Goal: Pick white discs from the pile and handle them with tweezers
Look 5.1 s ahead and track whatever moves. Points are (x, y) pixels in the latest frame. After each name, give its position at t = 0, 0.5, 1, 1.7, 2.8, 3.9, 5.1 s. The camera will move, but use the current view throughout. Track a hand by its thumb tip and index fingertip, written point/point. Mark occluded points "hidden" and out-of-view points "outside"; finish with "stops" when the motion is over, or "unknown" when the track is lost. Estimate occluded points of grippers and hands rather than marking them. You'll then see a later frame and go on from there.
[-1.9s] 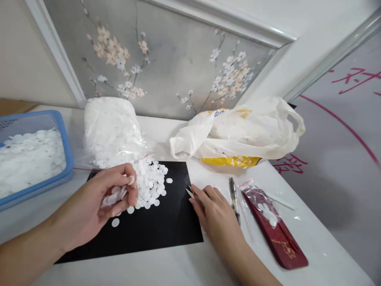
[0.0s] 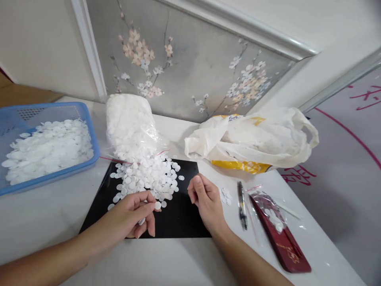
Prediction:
red-handled metal snips: (206, 198) (206, 198) (206, 198) (206, 198) (206, 198) (214, 194) (213, 194)
handful of white discs: (142, 220) (141, 212) (141, 214) (140, 209) (142, 222) (188, 202) (183, 194)
left hand: (161, 202)/(155, 214) (164, 212)/(155, 221) (165, 212)/(154, 221) (161, 211)/(150, 214) (162, 206)/(156, 212) (204, 188)/(201, 194) (204, 191)/(201, 199)
right hand: (194, 175)/(190, 189) (216, 191)/(215, 195) (196, 194)/(206, 199) (178, 201)/(180, 213) (184, 250)/(186, 251) (214, 198)/(204, 184) (217, 197)/(205, 186)

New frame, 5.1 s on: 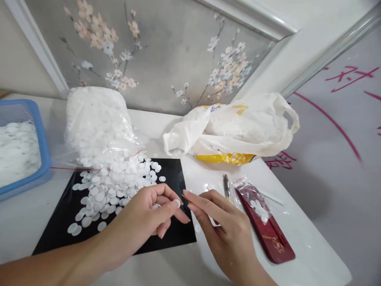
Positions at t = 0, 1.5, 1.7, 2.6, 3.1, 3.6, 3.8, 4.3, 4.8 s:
handful of white discs: (157, 207) (100, 234) hidden hidden hidden hidden hidden hidden hidden
small white disc: hidden hidden hidden hidden (145, 217) (145, 220) (138, 232) (146, 235) (147, 241)
left hand: (180, 200)/(178, 210) (94, 234)/(96, 243) (97, 234)/(92, 245) (117, 217)/(117, 216) (117, 215)/(117, 220) (120, 218)/(122, 229) (124, 227)/(127, 232) (132, 237)/(131, 242) (132, 237)/(133, 243)
right hand: (196, 206)/(182, 194) (148, 220)/(141, 228) (141, 219)/(140, 223) (148, 237)/(146, 242) (162, 214)/(164, 217) (157, 215)/(152, 223) (148, 229)/(143, 243) (159, 239)/(153, 242) (161, 233)/(157, 238)

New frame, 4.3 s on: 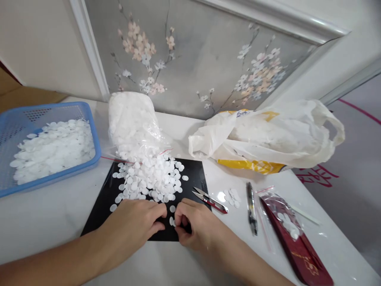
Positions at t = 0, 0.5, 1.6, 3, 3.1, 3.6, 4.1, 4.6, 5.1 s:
handful of white discs: hidden hidden hidden hidden hidden (117, 217) (130, 224) hidden hidden
left hand: (160, 221)/(158, 225) (160, 221)/(161, 226) (152, 213)/(152, 222) (167, 214)/(157, 224) (164, 217)/(160, 222) (140, 211)/(143, 208) (146, 196)/(142, 211) (66, 136)/(61, 150) (155, 218)/(160, 207)
right hand: (183, 228)/(179, 229) (185, 222)/(183, 225) (191, 201)/(183, 209) (183, 208)/(179, 212) (179, 208)/(176, 210) (177, 209)/(174, 210) (150, 217)/(134, 225) (153, 203)/(154, 207) (169, 210)/(167, 215)

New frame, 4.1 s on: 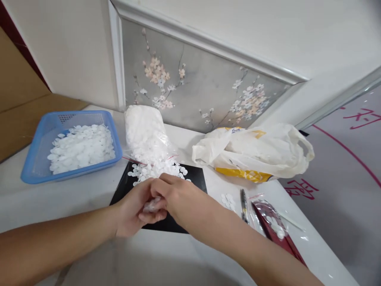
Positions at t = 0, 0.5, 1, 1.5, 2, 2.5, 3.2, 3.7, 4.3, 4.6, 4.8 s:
red-handled metal snips: (212, 203) (212, 203) (212, 202) (212, 201) (210, 198) (224, 197) (214, 202) stops
small white disc: hidden hidden hidden (214, 194) (209, 188) (209, 186) (210, 187) (211, 188) stops
left hand: (164, 186)/(162, 197) (106, 136)/(100, 146) (171, 203)/(174, 196) (220, 194)/(211, 196) (213, 187)/(209, 190) (213, 186)/(210, 186) (215, 185)/(216, 190) (218, 186)/(217, 191) (216, 188)/(218, 193) (216, 187)/(216, 191) (217, 190)/(218, 193)
right hand: (167, 202)/(157, 205) (165, 197)/(166, 200) (179, 202)/(178, 204) (219, 192)/(216, 189) (214, 195)/(210, 190) (227, 191)/(219, 175) (221, 197)/(212, 182) (222, 197)/(213, 182) (223, 197)/(214, 184) (225, 195)/(217, 182) (223, 197)/(214, 184)

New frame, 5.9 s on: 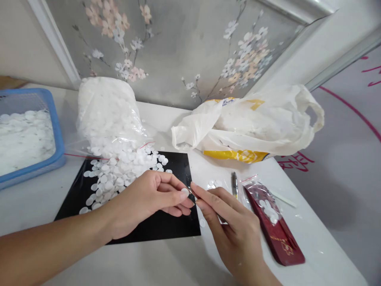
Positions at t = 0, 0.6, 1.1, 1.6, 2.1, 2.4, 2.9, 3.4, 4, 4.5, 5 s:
red-handled metal snips: (198, 200) (195, 203) (200, 201) (195, 208) (195, 208) (195, 208) (216, 205) (216, 214) (213, 198) (198, 201) (198, 201)
small white disc: (185, 192) (186, 197) (185, 200) (184, 205) (183, 205) (184, 204) (186, 201) (189, 206) (189, 197) stops
left hand: (193, 192)/(191, 196) (193, 200)/(194, 203) (193, 201)/(194, 207) (191, 207)/(192, 214) (189, 208)/(192, 214) (190, 206)/(191, 213) (190, 205)/(194, 211) (188, 207)/(199, 211) (196, 196)/(193, 199) (194, 193)/(195, 196) (193, 193)/(194, 198)
right hand: (204, 200)/(190, 186) (201, 204)/(186, 189) (204, 202)/(191, 189) (198, 208)/(183, 195) (199, 210)/(184, 197) (198, 209)/(184, 197) (196, 202)/(199, 206) (192, 209)/(200, 217) (203, 196)/(198, 190) (203, 203)/(189, 186) (204, 204)/(189, 187)

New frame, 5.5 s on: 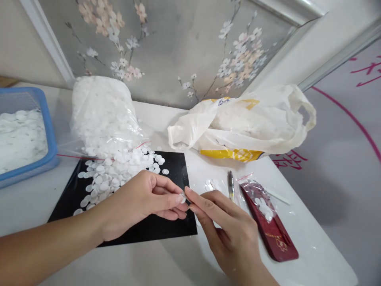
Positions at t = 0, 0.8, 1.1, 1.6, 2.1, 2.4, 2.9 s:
red-handled metal snips: (192, 204) (207, 196) (213, 192) (227, 201) (217, 219) (220, 193) (211, 191)
small white disc: (182, 198) (187, 201) (187, 204) (188, 213) (186, 207) hidden hidden
left hand: (190, 197)/(190, 202) (192, 200)/(193, 203) (194, 208)/(191, 211) (194, 209)/(198, 213) (193, 209)/(193, 214) (183, 209)/(192, 190) (84, 180)/(83, 176)

